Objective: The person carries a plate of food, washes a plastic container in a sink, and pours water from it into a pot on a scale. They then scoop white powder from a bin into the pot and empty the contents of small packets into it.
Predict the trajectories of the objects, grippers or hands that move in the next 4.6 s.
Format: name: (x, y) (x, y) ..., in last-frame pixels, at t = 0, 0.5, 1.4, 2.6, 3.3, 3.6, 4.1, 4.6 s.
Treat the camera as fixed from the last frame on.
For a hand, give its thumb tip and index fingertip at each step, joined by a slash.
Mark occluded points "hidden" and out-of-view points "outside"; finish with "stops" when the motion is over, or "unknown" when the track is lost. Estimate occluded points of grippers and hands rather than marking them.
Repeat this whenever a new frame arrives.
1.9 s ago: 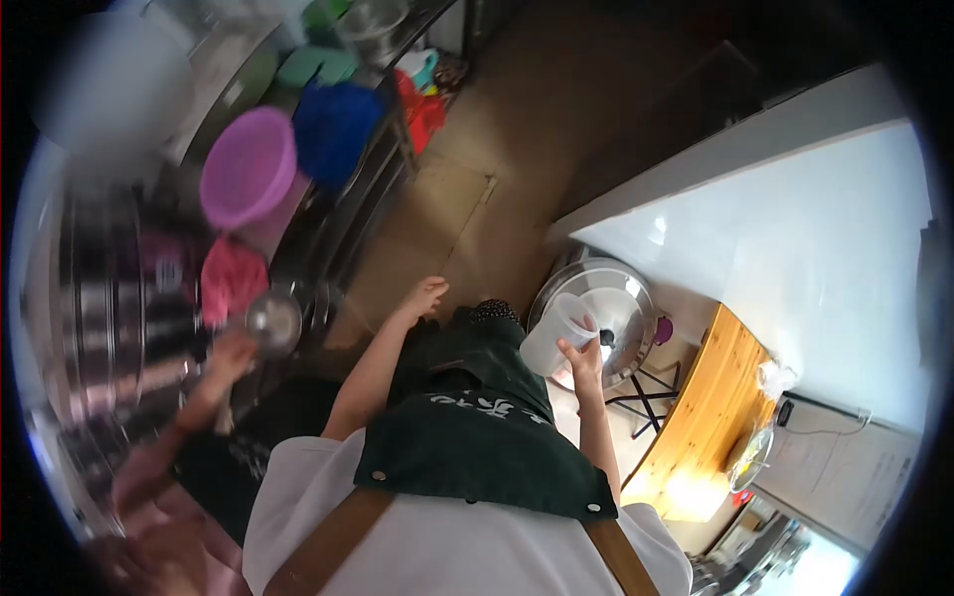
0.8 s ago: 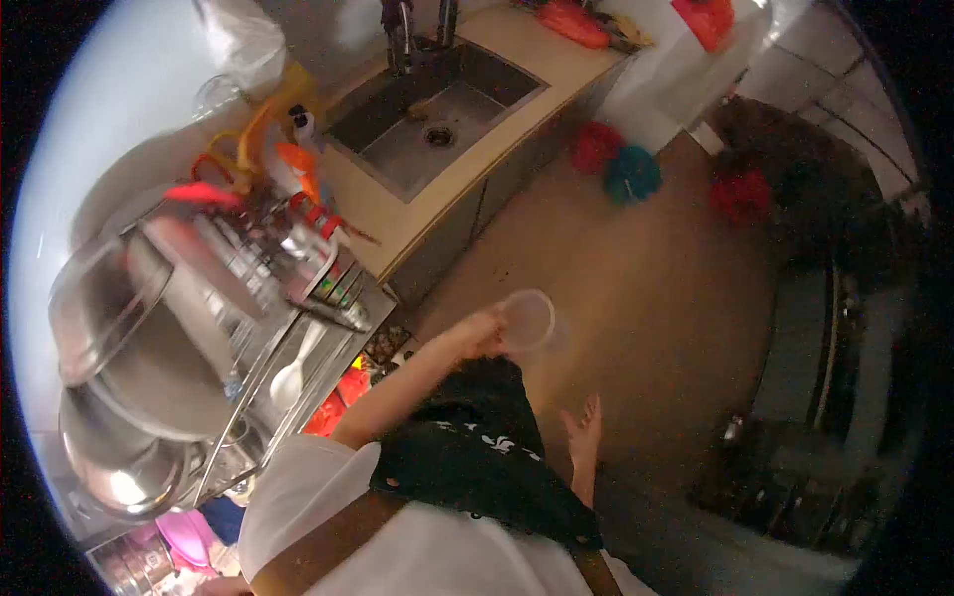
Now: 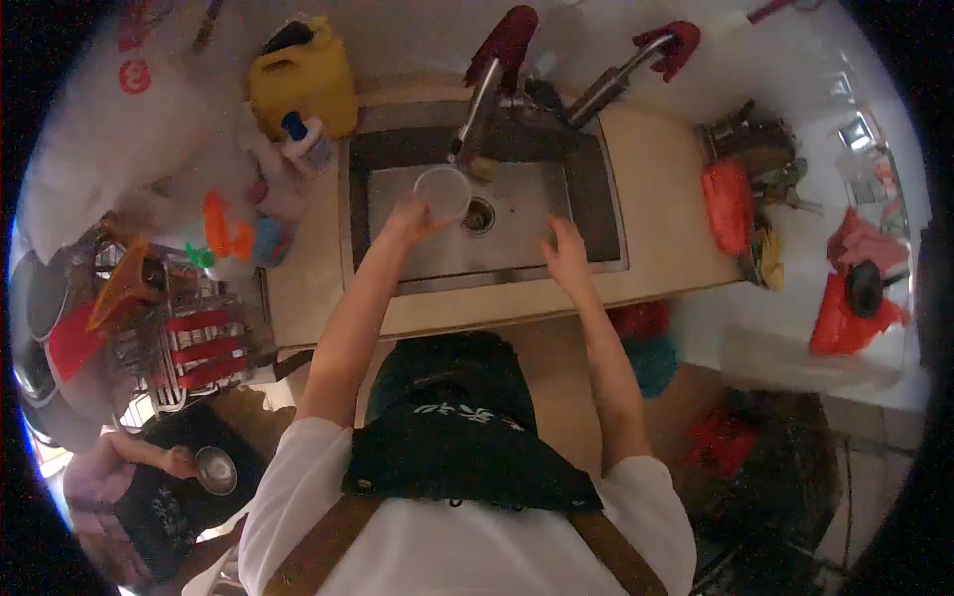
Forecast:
faucet lever handle: (543, 95) (524, 88) (537, 86) (541, 88) (541, 88) (541, 88) (534, 84) (534, 85)
left hand: (430, 199)/(425, 179) (434, 199)/(414, 188) (447, 199)/(430, 195) (444, 200)/(427, 192) (441, 207)/(425, 197) (441, 211)/(429, 190) (444, 200)/(423, 193) (444, 210)/(425, 199)
right hand: (542, 240)/(551, 218) (524, 93)/(514, 80) (541, 101)/(526, 83) (461, 178)/(460, 174) (463, 176)/(461, 177) (469, 161)/(469, 162) (524, 85)/(525, 79) (525, 85)/(524, 82)

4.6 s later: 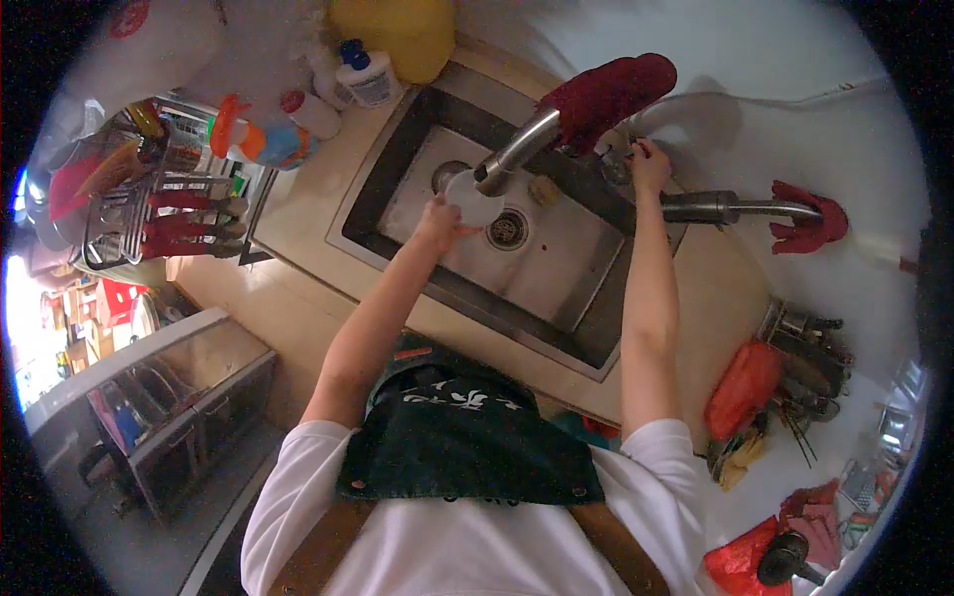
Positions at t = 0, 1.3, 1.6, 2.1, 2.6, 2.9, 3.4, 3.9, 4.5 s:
clear plastic cup: (474, 200) (474, 199) (475, 198) (477, 198) (453, 223) (328, 292) (152, 312) (79, 275) (51, 244)
faucet lever handle: (641, 152) (640, 151) (641, 155) (632, 155) (627, 168) hidden hidden hidden hidden
left hand: (459, 215)/(454, 190) (460, 216)/(459, 190) (460, 212)/(460, 187) (460, 210)/(460, 188) (436, 234)/(449, 227) (303, 315)/(318, 279) (153, 328)/(156, 299) (73, 283)/(78, 272) (44, 251)/(51, 247)
right hand: (634, 145)/(635, 141) (636, 145)/(639, 138) (639, 143)/(637, 141) (621, 140)/(621, 132) (545, 221)/(556, 189) (344, 346)/(350, 258) (155, 345)/(143, 296) (86, 288)/(78, 259) (53, 254)/(50, 239)

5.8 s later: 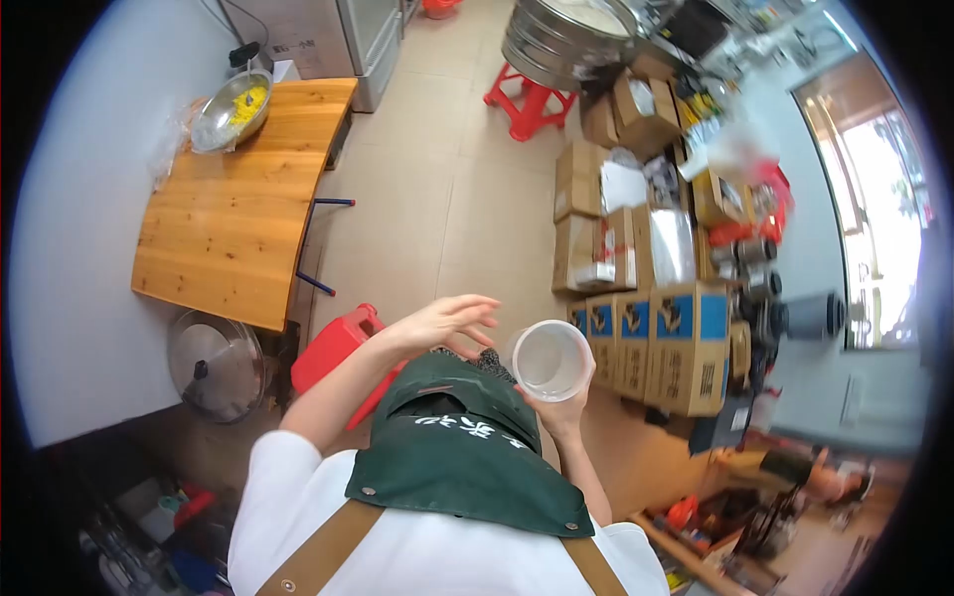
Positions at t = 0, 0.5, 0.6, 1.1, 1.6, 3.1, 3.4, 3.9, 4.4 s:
clear plastic cup: (550, 361) (516, 56) (507, 25) outside outside outside stops
left hand: (486, 307)/(494, 307) (373, 202)/(355, 203) (399, 126)/(382, 125) (388, 61)/(384, 66) outside outside stops
right hand: (514, 385)/(572, 343) (500, 70)/(529, 45) (493, 37)/(521, 19) outside outside outside outside stops

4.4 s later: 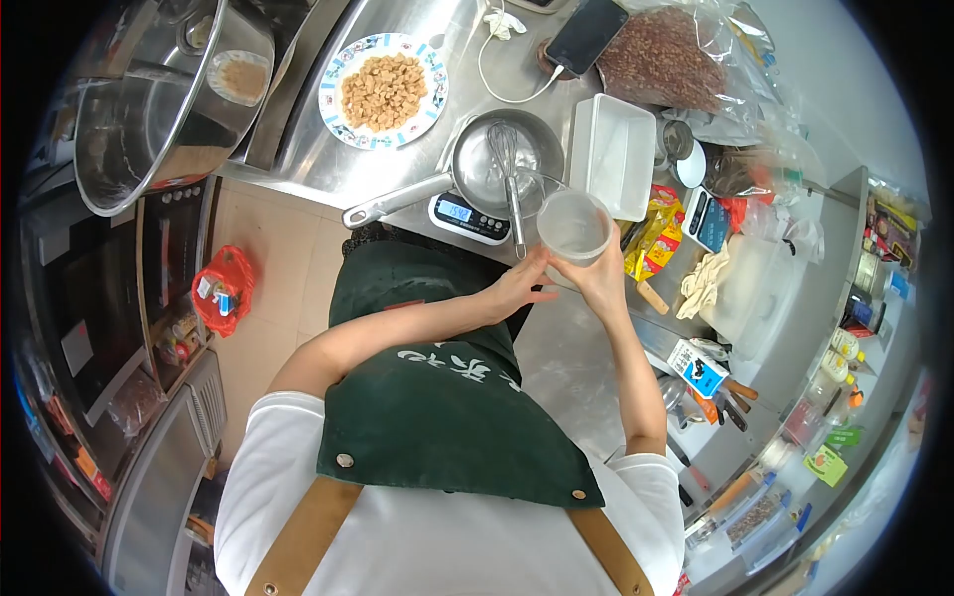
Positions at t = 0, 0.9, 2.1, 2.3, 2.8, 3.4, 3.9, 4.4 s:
left hand: (542, 250)/(555, 246) (540, 255)/(558, 261) (540, 250)/(548, 242) (538, 248)/(551, 250) (541, 251)/(558, 266) (542, 251)/(555, 262) (539, 249)/(556, 253) (539, 249)/(560, 262)

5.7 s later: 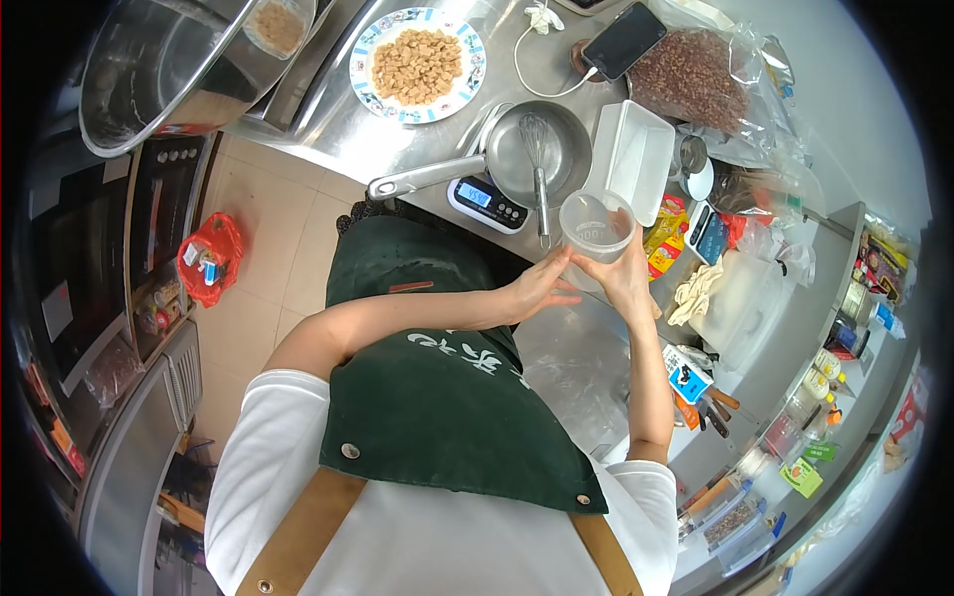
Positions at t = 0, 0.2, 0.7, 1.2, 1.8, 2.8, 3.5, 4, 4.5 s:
clear plastic cup: (595, 228) (596, 229) (637, 275) (636, 294) (604, 236) (605, 227) (647, 318) (660, 426) (656, 406)
left hand: (564, 244)/(572, 252) (564, 245)/(573, 250) (594, 280)/(587, 259) (601, 298)/(585, 281) (571, 249)/(575, 254) (573, 248)/(578, 234) (606, 312)/(599, 284) (613, 307)/(610, 291) (597, 305)/(588, 287)
right hand: (575, 256)/(622, 209) (574, 256)/(622, 209) (605, 296)/(657, 263) (608, 311)/(655, 285) (584, 260)/(629, 216) (582, 255)/(631, 204) (615, 328)/(663, 316) (660, 419)/(661, 437) (659, 400)/(653, 417)

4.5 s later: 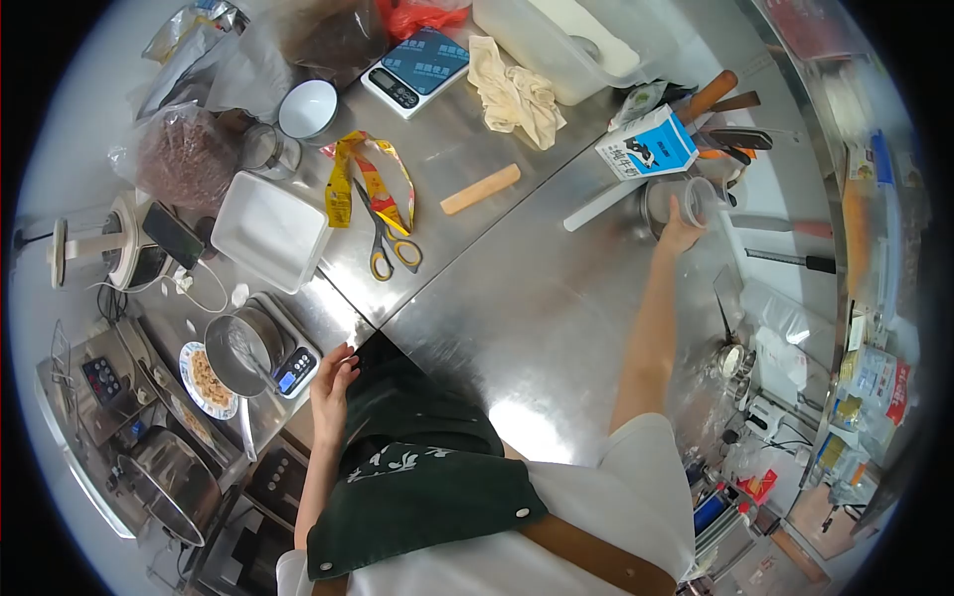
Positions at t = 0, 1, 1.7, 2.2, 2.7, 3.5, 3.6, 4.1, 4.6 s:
small steel bowl: hidden (561, 9) (558, 26) (552, 17) (576, 1) (253, 279) (243, 308) (219, 330) (212, 319)
left hand: (345, 365)/(345, 348) (333, 333)/(334, 320) (320, 313)/(320, 299) (322, 322)/(323, 309) (331, 372)/(331, 353) (335, 397)/(303, 374) (330, 394)/(301, 373) (315, 424)/(290, 405) (316, 450)/(300, 436)
right hand: (673, 197)/(701, 213) (577, 11)/outside (566, 29)/(571, 21) (560, 29)/(559, 27) (587, 22)/(587, 24) (274, 297)/(269, 285) (261, 324)/(256, 311) (230, 335)/(221, 314) (219, 317)/(203, 292)

